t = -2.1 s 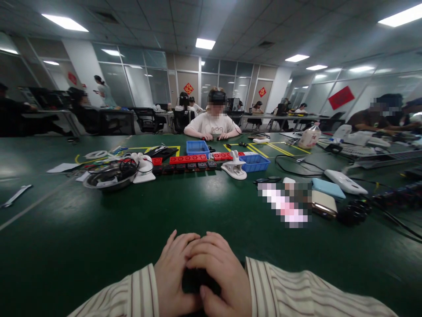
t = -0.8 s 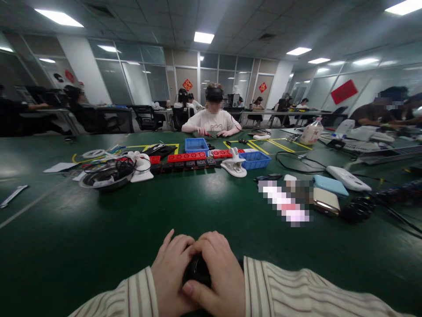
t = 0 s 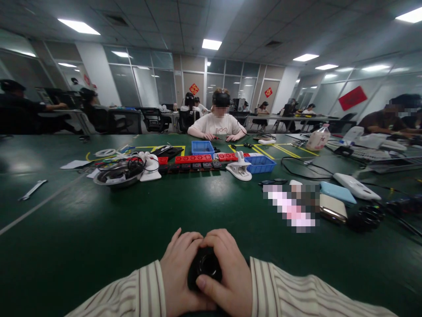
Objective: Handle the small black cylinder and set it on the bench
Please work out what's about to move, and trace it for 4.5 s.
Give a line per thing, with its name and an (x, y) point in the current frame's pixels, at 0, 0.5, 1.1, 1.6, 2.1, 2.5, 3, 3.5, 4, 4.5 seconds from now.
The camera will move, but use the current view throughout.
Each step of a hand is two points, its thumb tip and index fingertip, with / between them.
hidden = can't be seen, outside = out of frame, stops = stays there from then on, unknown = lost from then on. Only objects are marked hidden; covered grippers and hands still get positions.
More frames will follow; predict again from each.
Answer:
left hand: (209, 299)/(209, 247) (202, 284)/(209, 264) (208, 305)/(209, 248) (202, 286)/(208, 257) (204, 266)/(208, 251) (203, 257)/(203, 254) (203, 260)/(208, 245) (200, 259)/(200, 257) (205, 267)/(208, 244) (206, 274)/(205, 262)
right hand: (197, 282)/(197, 252) (202, 278)/(192, 273) (197, 283)/(200, 251) (195, 277)/(196, 259) (200, 277)/(195, 257) (203, 266)/(202, 255) (196, 278)/(189, 262) unknown

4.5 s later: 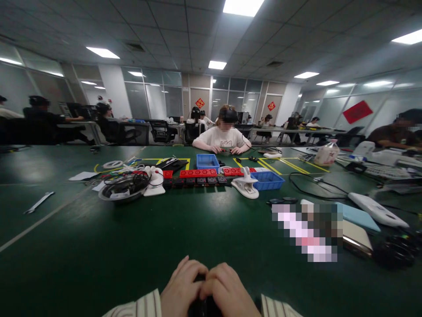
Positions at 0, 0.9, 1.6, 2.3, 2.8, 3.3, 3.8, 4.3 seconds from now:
black cylindrical fitting: (204, 306) (208, 311) (211, 311) (199, 313) (208, 308) (200, 311) (211, 307) (200, 315)
left hand: outside/(209, 300) outside/(207, 295) outside/(211, 281) outside/(208, 304) outside/(212, 295) outside/(213, 291) outside/(207, 296) outside/(213, 285)
right hand: outside/(201, 299) outside/(204, 296) outside/(202, 288) (210, 313)/(203, 316) (199, 316)/(203, 299) outside outside/(207, 297) (207, 309)/(195, 302)

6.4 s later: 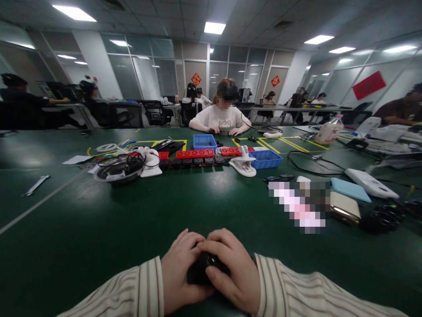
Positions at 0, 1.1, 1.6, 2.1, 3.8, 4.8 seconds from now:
black cylindrical fitting: (206, 267) (241, 310) outside hidden hidden hidden
black round collar: hidden (220, 218) (220, 218) (220, 218) outside hidden
left hand: (208, 287)/(215, 255) (180, 225)/(178, 206) (177, 224)/(176, 205) unknown
right hand: (209, 271)/(196, 249) (240, 316)/(229, 292) outside outside outside unknown

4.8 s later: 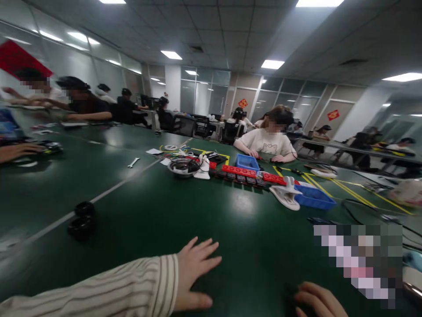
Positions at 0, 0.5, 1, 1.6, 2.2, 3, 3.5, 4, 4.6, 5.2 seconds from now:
black round collar: hidden hidden hidden (278, 255) (270, 244) (255, 255) (245, 262) (242, 270) (244, 261) (234, 263)
black cylindrical fitting: (81, 229) (80, 225) (80, 252) (274, 253) (262, 243) (238, 259) (246, 257) (240, 263) (246, 259) (235, 260)
left hand: (209, 289)/(219, 246) (83, 225)/(68, 215) (98, 249)/(95, 239) (279, 267)/(283, 253) (267, 258)/(264, 243) (238, 284)/(248, 264) (244, 280)/(249, 248) (239, 279)/(243, 258) (243, 288)/(248, 247) (239, 285)/(248, 260)

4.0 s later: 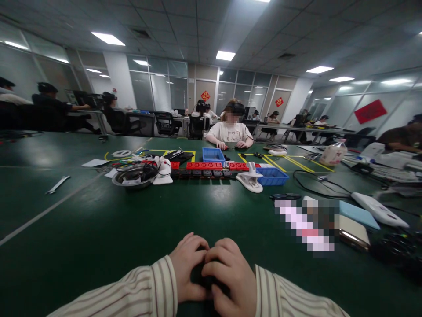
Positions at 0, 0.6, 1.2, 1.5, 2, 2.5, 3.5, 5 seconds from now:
black round collar: (212, 280) (215, 268) (203, 275) (212, 270) (210, 277) (214, 272) (215, 271) (207, 271)
black cylindrical fitting: (205, 279) (210, 272) (199, 278) (208, 273) (205, 281) (211, 275) (211, 276) (203, 273)
left hand: (209, 295)/(211, 266) (213, 304)/(215, 252) (208, 302)/(216, 267) (212, 296)/(215, 251) (213, 298)/(213, 265) (212, 296)/(213, 249) (213, 302)/(211, 258) (215, 293)/(215, 257)
right hand: (210, 286)/(203, 279) (214, 295)/(208, 251) (207, 290)/(204, 294) (216, 287)/(207, 256) (211, 282)/(204, 271) (212, 301)/(206, 253) (210, 285)/(211, 259) (219, 292)/(202, 286)

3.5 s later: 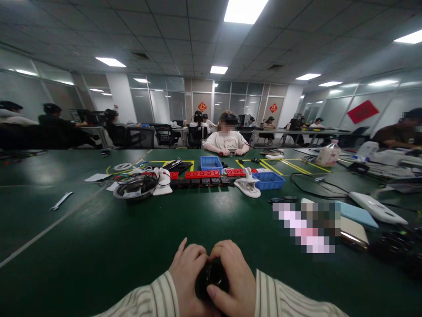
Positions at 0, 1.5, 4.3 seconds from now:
left hand: (214, 312)/(211, 266) (216, 302)/(214, 264) (220, 315)/(214, 271)
right hand: (207, 289)/(209, 265) (217, 298)/(200, 292) unknown

